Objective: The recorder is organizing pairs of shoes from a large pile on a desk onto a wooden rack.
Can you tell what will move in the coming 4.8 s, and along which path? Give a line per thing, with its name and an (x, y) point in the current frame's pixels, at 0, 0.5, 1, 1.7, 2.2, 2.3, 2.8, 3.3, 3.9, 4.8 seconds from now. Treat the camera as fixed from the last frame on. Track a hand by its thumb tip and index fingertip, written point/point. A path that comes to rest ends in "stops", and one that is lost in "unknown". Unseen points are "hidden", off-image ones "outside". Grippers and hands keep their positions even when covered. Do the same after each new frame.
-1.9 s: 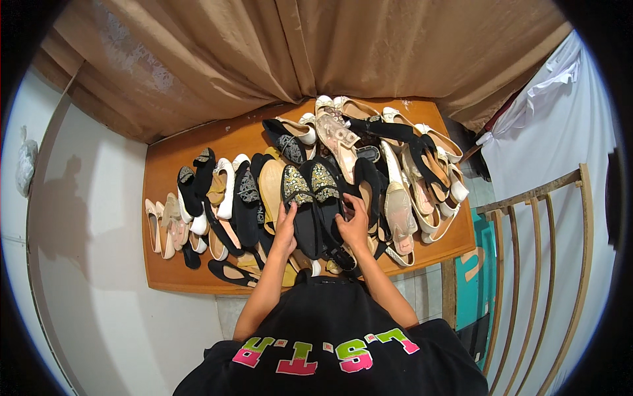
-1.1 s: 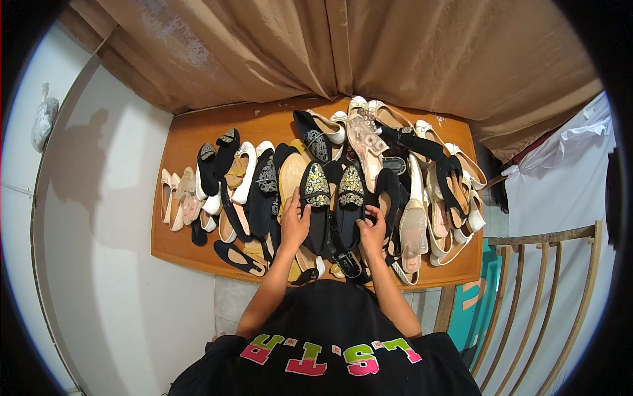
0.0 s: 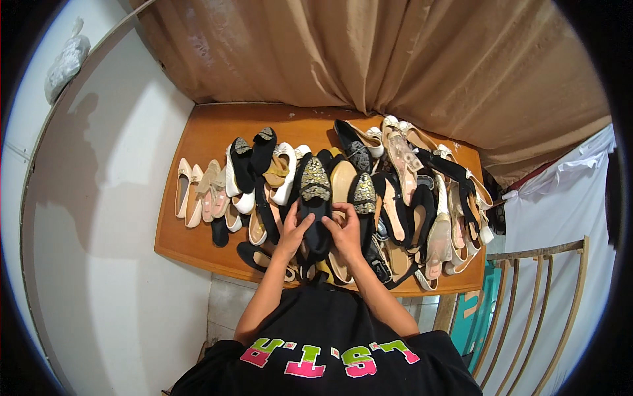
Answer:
black loafer with gold jeweled toe: (315, 206) (277, 219) stops
black loafer with gold sequined toe and strap: (242, 164) (242, 164) (248, 160) (293, 180) (346, 197) (350, 197) (360, 199) (335, 207) (345, 215) outside
black loafer with gold sequined toe and strap: (262, 150) (262, 150) (268, 150) (328, 175) (379, 205) (384, 206) (393, 205) (369, 203) (379, 228) outside
left hand: (310, 213)/(305, 197) (265, 197)/(257, 187) (263, 186)/(253, 179) (294, 224)/(291, 193) (345, 236)/(336, 212) (351, 236)/(341, 211) (367, 236)/(353, 213) (351, 241)/(335, 223) (336, 265)/(332, 221) outside
right hand: (325, 217)/(334, 207) (272, 171)/(274, 162) (267, 165)/(278, 165) (321, 219)/(342, 183) (357, 246)/(391, 212) (363, 247)/(396, 212) (380, 249)/(405, 209) (361, 251)/(382, 210) (349, 266)/(391, 239) outside

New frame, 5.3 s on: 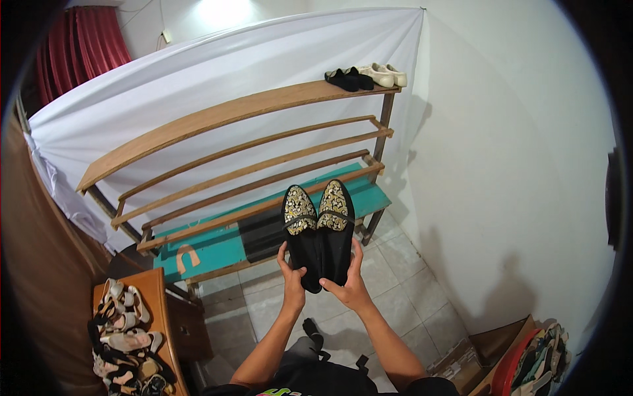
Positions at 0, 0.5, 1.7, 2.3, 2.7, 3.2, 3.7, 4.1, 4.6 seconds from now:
black loafer with gold sequined toe and strap: (303, 238) (315, 118) (311, 87) (308, 89) (308, 89) hidden hidden hidden hidden
black loafer with gold sequined toe and strap: (335, 232) (343, 112) (326, 84) (323, 88) (323, 88) hidden hidden hidden hidden
left hand: (305, 269)/(284, 241) (318, 141)/(303, 124) (319, 93)/(302, 86) (317, 122)/(306, 112) (269, 268)/(261, 264) outside outside outside outside
right hand: (322, 280)/(353, 236) (340, 141)/(359, 115) (331, 100)/(331, 82) (335, 119)/(334, 99) (284, 240)/(273, 229) (240, 380)/(228, 378) outside outside outside

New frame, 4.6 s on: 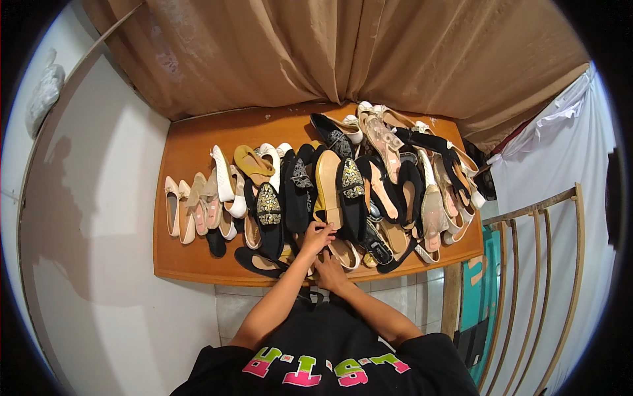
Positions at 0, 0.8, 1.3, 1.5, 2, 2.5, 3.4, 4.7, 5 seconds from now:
mustard yellow slingback flat: (329, 189) (330, 186) (335, 185) (330, 191) (323, 191) (306, 202) (321, 199) hidden (325, 202)
mustard yellow slingback flat: (330, 242) (352, 198) (356, 195) (353, 197) (357, 198) (327, 195) (339, 205) (344, 203) (344, 203)
left hand: (331, 221)/(327, 226) (314, 206)/(325, 204) (335, 215)/(317, 207) (339, 222)/(318, 201) (322, 216)/(312, 207) (305, 206)/(304, 198) (316, 199)/(326, 195) unknown
right hand: (318, 279)/(313, 258) (352, 189)/(369, 166) (349, 203)/(364, 174) (346, 206)/(360, 178) (365, 208)/(367, 179) (334, 201)/(339, 180) (341, 197)/(343, 184) (344, 191)/(345, 180) (344, 192)/(344, 181)

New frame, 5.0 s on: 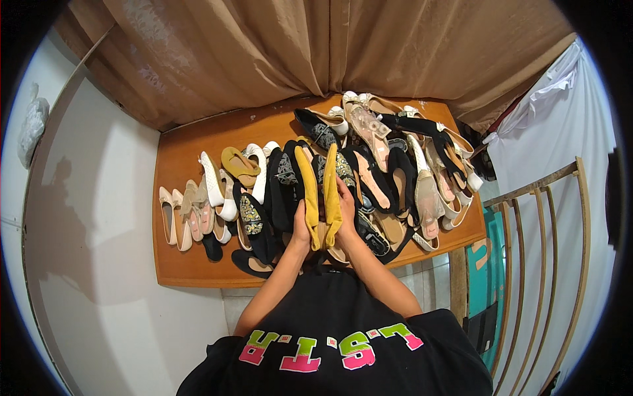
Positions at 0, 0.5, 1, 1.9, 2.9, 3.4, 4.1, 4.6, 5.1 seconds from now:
mustard yellow slingback flat: (310, 197) (309, 195) (310, 195) (299, 193) (291, 198) (387, 261) outside (520, 392) hidden
mustard yellow slingback flat: (331, 196) (332, 194) (329, 194) (333, 189) (324, 194) (414, 288) outside outside hidden
left hand: (303, 197)/(317, 197) (304, 195)/(318, 195) (304, 193)/(315, 190) (295, 202)/(292, 183) (274, 205)/(293, 193) (366, 242)/(384, 245) (461, 380)/(461, 379) (522, 377)/(523, 376) unknown
right hand: (330, 185)/(329, 174) (330, 186)/(329, 173) (329, 182)/(331, 172) (339, 191)/(347, 177) (341, 206)/(348, 182) (406, 289)/(425, 285) outside outside unknown

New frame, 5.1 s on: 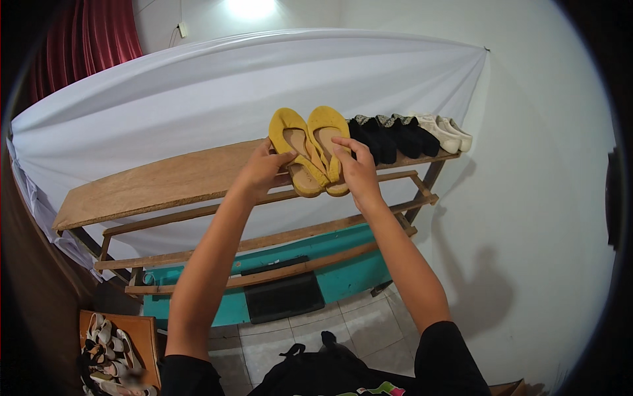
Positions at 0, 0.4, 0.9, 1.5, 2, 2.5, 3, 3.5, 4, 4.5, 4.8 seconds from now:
mustard yellow slingback flat: (296, 151) (285, 156) (285, 161) (292, 156) (292, 142) stops
mustard yellow slingback flat: (330, 149) (316, 148) (322, 151) (325, 147) (316, 140) stops
left hand: (294, 150)/(291, 141) (288, 150)/(282, 148) (294, 161)/(276, 156) (315, 184)/(292, 160) (224, 332)/(208, 319) outside unknown
right hand: (336, 148)/(335, 143) (317, 149)/(320, 142) (322, 173)/(322, 154) (326, 178)/(325, 154) (229, 303)/(217, 272) outside unknown

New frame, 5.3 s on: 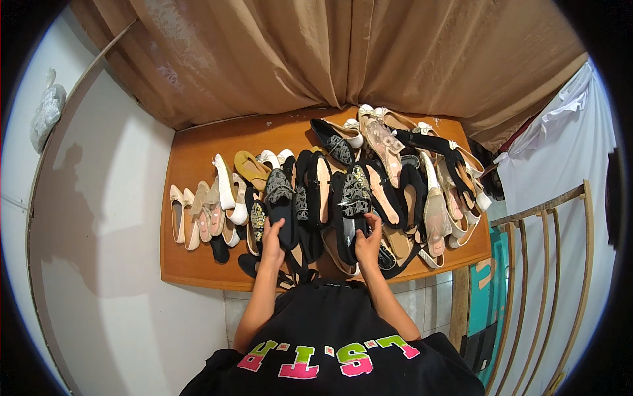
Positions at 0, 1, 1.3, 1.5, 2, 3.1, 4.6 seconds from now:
black loafer with gray embroidered toe: (281, 205) (311, 212) (313, 207) (309, 212) (320, 233) (420, 308) hidden
black loafer with gray embroidered toe: (353, 210) (350, 215) (350, 219) (339, 231) (352, 213) (442, 338) hidden
left hand: (283, 221)/(279, 211) (319, 238)/(306, 217) (312, 227)/(305, 214) (322, 234)/(310, 223) (302, 233)/(309, 220) (418, 302)/(425, 286) unknown
right hand: (356, 231)/(364, 215) (343, 232)/(352, 215) (350, 231)/(351, 218) (346, 229)/(335, 224) (328, 240)/(327, 231) (426, 338)/(445, 340) unknown

